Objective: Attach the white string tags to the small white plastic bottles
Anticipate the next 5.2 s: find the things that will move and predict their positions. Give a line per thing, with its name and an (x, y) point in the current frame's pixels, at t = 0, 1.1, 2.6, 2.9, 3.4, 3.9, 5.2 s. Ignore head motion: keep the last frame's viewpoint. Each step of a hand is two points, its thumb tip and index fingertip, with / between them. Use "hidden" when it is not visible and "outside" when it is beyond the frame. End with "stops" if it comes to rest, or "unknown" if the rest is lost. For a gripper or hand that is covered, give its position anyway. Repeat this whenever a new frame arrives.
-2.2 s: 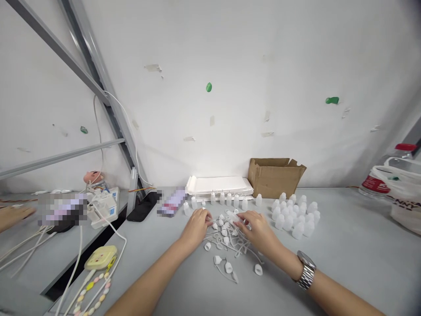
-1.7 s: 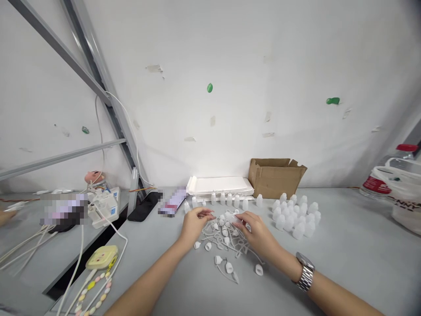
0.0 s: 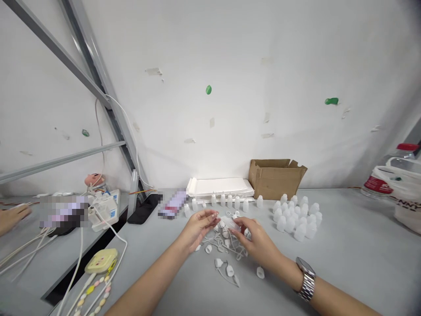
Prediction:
small white plastic bottle: (229, 223) (230, 226) (227, 232) (225, 226) stops
left hand: (217, 215)/(216, 213) (221, 218)/(220, 217) (224, 218)/(230, 218) (220, 217)/(225, 215) (223, 218)/(230, 217) (224, 217)/(232, 218) (220, 215)/(228, 216)
right hand: (233, 229)/(232, 225) (231, 231)/(230, 227) (226, 232)/(229, 237) (226, 225)/(224, 231) (231, 236)/(230, 238) (230, 225)/(233, 240) (229, 228)/(224, 236)

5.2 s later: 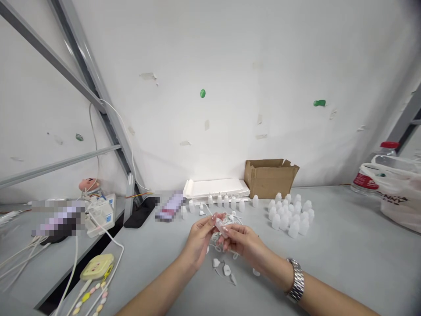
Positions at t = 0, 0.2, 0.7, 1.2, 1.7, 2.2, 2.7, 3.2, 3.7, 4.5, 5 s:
small white plastic bottle: (221, 227) (225, 227) (222, 223) (223, 226) (220, 228) (221, 225) (223, 227) (223, 226) (228, 215) (226, 216) (223, 224)
white string tag: hidden hidden hidden hidden hidden hidden hidden hidden (197, 253) (197, 232) (214, 217)
left hand: (216, 215)/(224, 217) (218, 216)/(225, 217) (215, 212)/(228, 215) (220, 218)/(227, 218) (216, 214)/(223, 216) (215, 213)/(224, 219) (220, 217)/(227, 220) (218, 215)/(225, 217) (198, 254)/(195, 239) (200, 235)/(200, 233) (213, 215)/(214, 212)
right hand: (225, 228)/(221, 235) (222, 229)/(223, 234) (227, 224)/(224, 236) (226, 225)/(225, 239) (226, 225)/(221, 240) (224, 227)/(221, 234) (224, 229)/(225, 239) (229, 225)/(224, 238) (232, 217)/(229, 224) (231, 218)/(229, 226) (225, 229)/(221, 232)

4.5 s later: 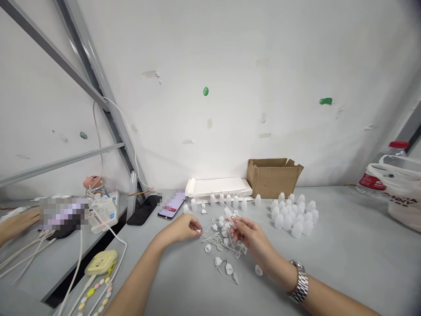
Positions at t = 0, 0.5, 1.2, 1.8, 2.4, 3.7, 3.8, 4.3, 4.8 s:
small white plastic bottle: (229, 215) (225, 223) (227, 230) (225, 228) (226, 224) (228, 221) (226, 226) (225, 228) (228, 225)
white string tag: (199, 231) (217, 216) (220, 220) (220, 218) (221, 214) (220, 216) (219, 226) (216, 223) (220, 222)
left hand: (202, 234)/(202, 232) (215, 214)/(216, 211) (219, 216)/(220, 215) (219, 216)/(220, 213) (218, 215)/(217, 216) (222, 229)/(224, 211) (221, 226)/(225, 219) (218, 214)/(220, 222) (218, 219)/(218, 235)
right hand: (233, 218)/(231, 225) (228, 228)/(224, 231) (226, 236)/(228, 238) (230, 225)/(225, 235) (232, 218)/(227, 241) (229, 224)/(229, 224) (228, 227)/(228, 227) (230, 232)/(228, 228) (232, 228)/(229, 226)

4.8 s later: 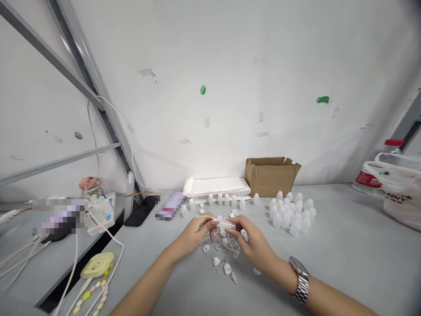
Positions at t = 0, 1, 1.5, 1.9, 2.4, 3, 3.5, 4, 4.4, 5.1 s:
small white plastic bottle: (226, 225) (227, 223) (229, 219) (229, 219) (229, 218) (228, 219) (230, 216) (235, 213) (230, 219) (229, 222)
white string tag: (218, 222) (218, 220) (220, 216) (221, 218) (221, 217) (220, 218) (222, 215) (226, 212) (221, 217) (220, 220)
left hand: (216, 219)/(216, 235) (205, 205)/(212, 206) (210, 210)/(217, 213) (213, 211)/(220, 214) (213, 211)/(220, 214) (216, 215)/(221, 214) (210, 210)/(212, 209) (216, 217)/(216, 218) (209, 211)/(207, 220) (214, 221)/(209, 225)
right hand: (230, 228)/(227, 226) (230, 214)/(231, 235) (238, 210)/(235, 230) (237, 213)/(240, 232) (237, 214)/(241, 232) (237, 215)/(240, 233) (241, 213)/(241, 231) (245, 211)/(245, 228) (240, 218)/(238, 230) (239, 221)/(237, 233)

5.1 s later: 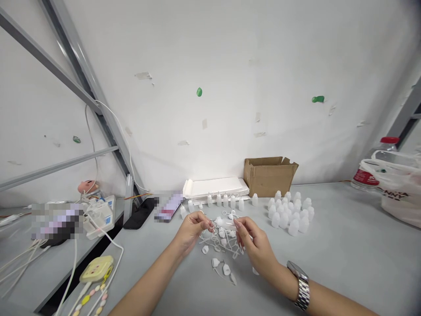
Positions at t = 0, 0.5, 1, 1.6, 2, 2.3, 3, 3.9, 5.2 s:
left hand: (212, 222)/(207, 227) (213, 226)/(207, 227) (214, 225)/(207, 226) (213, 225)/(212, 229) (209, 214)/(209, 214) (209, 217)/(210, 215) (212, 221)/(212, 220) (212, 223)/(217, 225) (212, 219)/(216, 225)
right hand: (237, 222)/(236, 234) (236, 227)/(234, 237) (236, 228)/(235, 237) (233, 226)/(233, 235) (241, 221)/(236, 224) stops

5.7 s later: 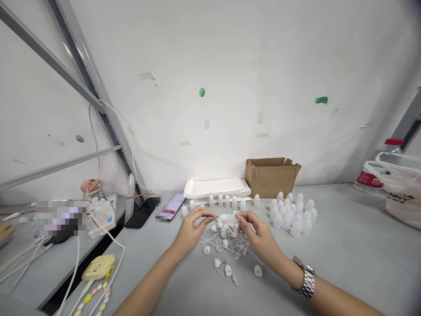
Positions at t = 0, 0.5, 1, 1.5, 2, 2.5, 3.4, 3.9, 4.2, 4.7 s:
small white plastic bottle: (230, 219) (229, 220) (228, 224) (233, 216) (230, 220) (227, 224) (248, 209) stops
left hand: (213, 216)/(216, 218) (213, 217)/(216, 221) (215, 222)/(218, 228) (207, 209)/(211, 212) (214, 218)/(217, 223) (212, 219)/(215, 223) (203, 219)/(210, 213) (209, 219)/(211, 216) (212, 222)/(214, 222) (217, 238)/(215, 238)
right hand: (239, 216)/(237, 224) (238, 219)/(236, 225) (238, 223)/(234, 225) (243, 215)/(238, 218) (240, 221)/(235, 223) (233, 228)/(229, 224) (248, 209)/(249, 209) (259, 206)/(260, 205) (282, 222)/(271, 224) (260, 219)/(254, 219)

